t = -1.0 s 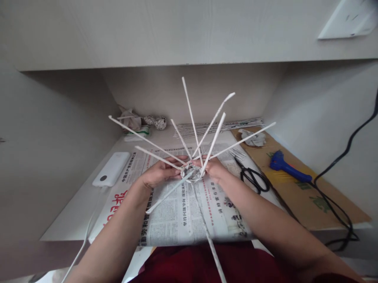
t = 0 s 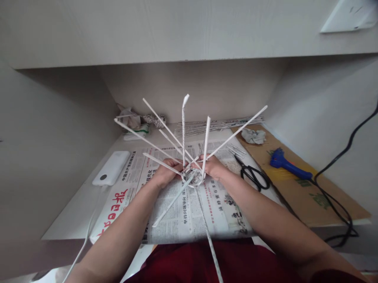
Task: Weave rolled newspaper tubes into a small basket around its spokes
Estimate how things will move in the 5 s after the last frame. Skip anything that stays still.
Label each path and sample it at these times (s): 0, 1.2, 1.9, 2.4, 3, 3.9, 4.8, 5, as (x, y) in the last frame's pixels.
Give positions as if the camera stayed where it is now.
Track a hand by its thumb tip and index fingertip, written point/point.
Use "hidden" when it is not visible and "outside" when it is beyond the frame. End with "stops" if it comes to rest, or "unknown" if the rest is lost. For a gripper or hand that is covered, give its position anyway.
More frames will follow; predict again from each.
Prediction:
left hand: (190, 166)/(190, 168) (191, 165)/(187, 165) (192, 172)/(186, 167) (189, 168)/(183, 165) (191, 168)/(185, 164) (191, 168)/(192, 164) (192, 164)/(190, 157) (191, 160)/(189, 158)
right hand: (189, 167)/(196, 164) (189, 170)/(194, 166) (187, 172)/(192, 169) (191, 166)/(194, 166) (191, 159)/(192, 160) (194, 158)/(194, 154) (196, 158)/(199, 156) (196, 159)/(198, 156)

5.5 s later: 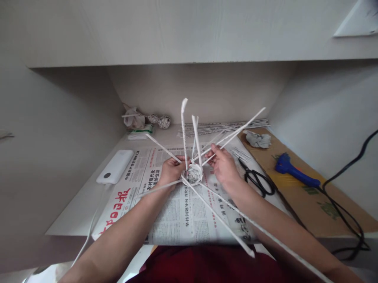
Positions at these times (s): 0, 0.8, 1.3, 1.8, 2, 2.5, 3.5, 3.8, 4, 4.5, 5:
right hand: (213, 144)/(213, 149) (191, 175)/(187, 162) (195, 163)/(195, 164) (195, 164)/(194, 164) (194, 162)/(195, 163) (195, 164)/(196, 163) (194, 160)/(194, 165) (194, 162)/(196, 164) stops

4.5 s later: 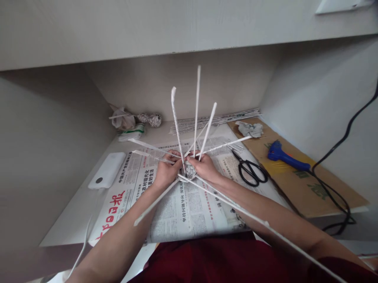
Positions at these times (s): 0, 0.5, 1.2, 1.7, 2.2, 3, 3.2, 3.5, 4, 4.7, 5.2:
woven newspaper basket with long spokes: (188, 171) (188, 170) (186, 170) (188, 167) (190, 167) (194, 162) (194, 161) (196, 163) (194, 165) (188, 163) (191, 162)
left hand: (188, 159)/(182, 158) (185, 156)/(182, 157) (186, 159)/(183, 162) (188, 152)/(186, 158) (193, 156)/(190, 155) (192, 153)/(190, 152) (191, 153)/(189, 151) (192, 155)/(192, 153) (190, 155)/(192, 153) (186, 152)/(187, 150) (189, 153)/(189, 151)
right hand: (187, 156)/(187, 157) (189, 157)/(188, 157) (187, 160)/(187, 158) (191, 156)/(193, 155) (193, 155)/(194, 155) (196, 144)/(199, 148) (198, 143)/(200, 145) (201, 142)/(204, 140) (198, 142)/(202, 148) (187, 153)/(193, 151) (194, 149)/(196, 150)

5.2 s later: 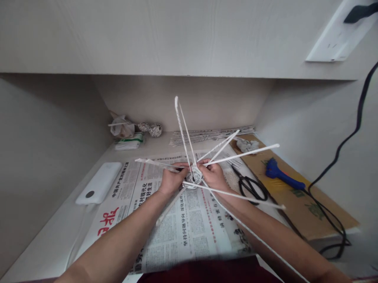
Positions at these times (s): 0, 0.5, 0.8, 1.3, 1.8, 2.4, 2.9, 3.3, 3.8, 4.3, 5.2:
woven newspaper basket with long spokes: (193, 177) (194, 177) (194, 176) (192, 175) (190, 175) (191, 179) (191, 179) (195, 178) (192, 183) (192, 184) (189, 185)
left hand: (191, 167)/(191, 165) (194, 167)/(192, 168) (193, 166)/(192, 165) (189, 164)/(188, 164) (188, 164)/(187, 163) (192, 166)/(189, 171) (190, 165)/(189, 168) (186, 172)/(187, 165) (190, 172)/(188, 172) unknown
right hand: (197, 164)/(198, 164) (197, 166)/(198, 163) (197, 161)/(200, 165) (197, 161)/(197, 158) (192, 166)/(196, 165) (194, 165)/(194, 166) (194, 167)/(195, 169) (195, 167)/(197, 167) (194, 170)/(194, 171) stops

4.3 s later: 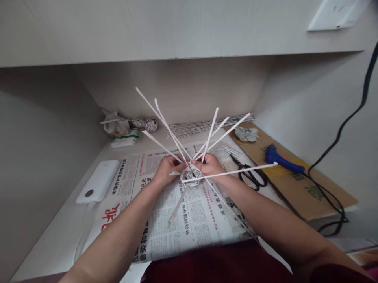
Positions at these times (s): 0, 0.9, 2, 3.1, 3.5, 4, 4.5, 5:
right hand: (191, 162)/(192, 164) (191, 163)/(191, 161) (190, 159)/(193, 160) (193, 154)/(195, 156) (192, 160)/(191, 155) (190, 160)/(192, 162) (192, 158)/(193, 155) (193, 160)/(193, 155)

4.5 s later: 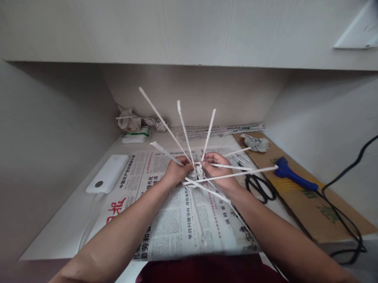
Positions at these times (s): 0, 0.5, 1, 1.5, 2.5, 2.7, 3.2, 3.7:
woven newspaper basket with long spokes: (194, 175) (193, 175) (190, 173) (189, 173) (190, 176) (187, 171) (189, 169) (189, 167)
left hand: (198, 165)/(196, 165) (198, 168)/(196, 166) (195, 159)/(192, 161) (195, 159)/(192, 159) (197, 166)/(194, 163) (191, 160)/(189, 159) (187, 158)/(186, 158) (185, 157)/(183, 157)
right hand: (201, 162)/(202, 159) (201, 164)/(202, 159) (200, 165)/(199, 164) (196, 167)/(196, 164) (196, 168)/(196, 166) (197, 169)/(194, 163) (202, 156)/(197, 159) (205, 157)/(203, 152)

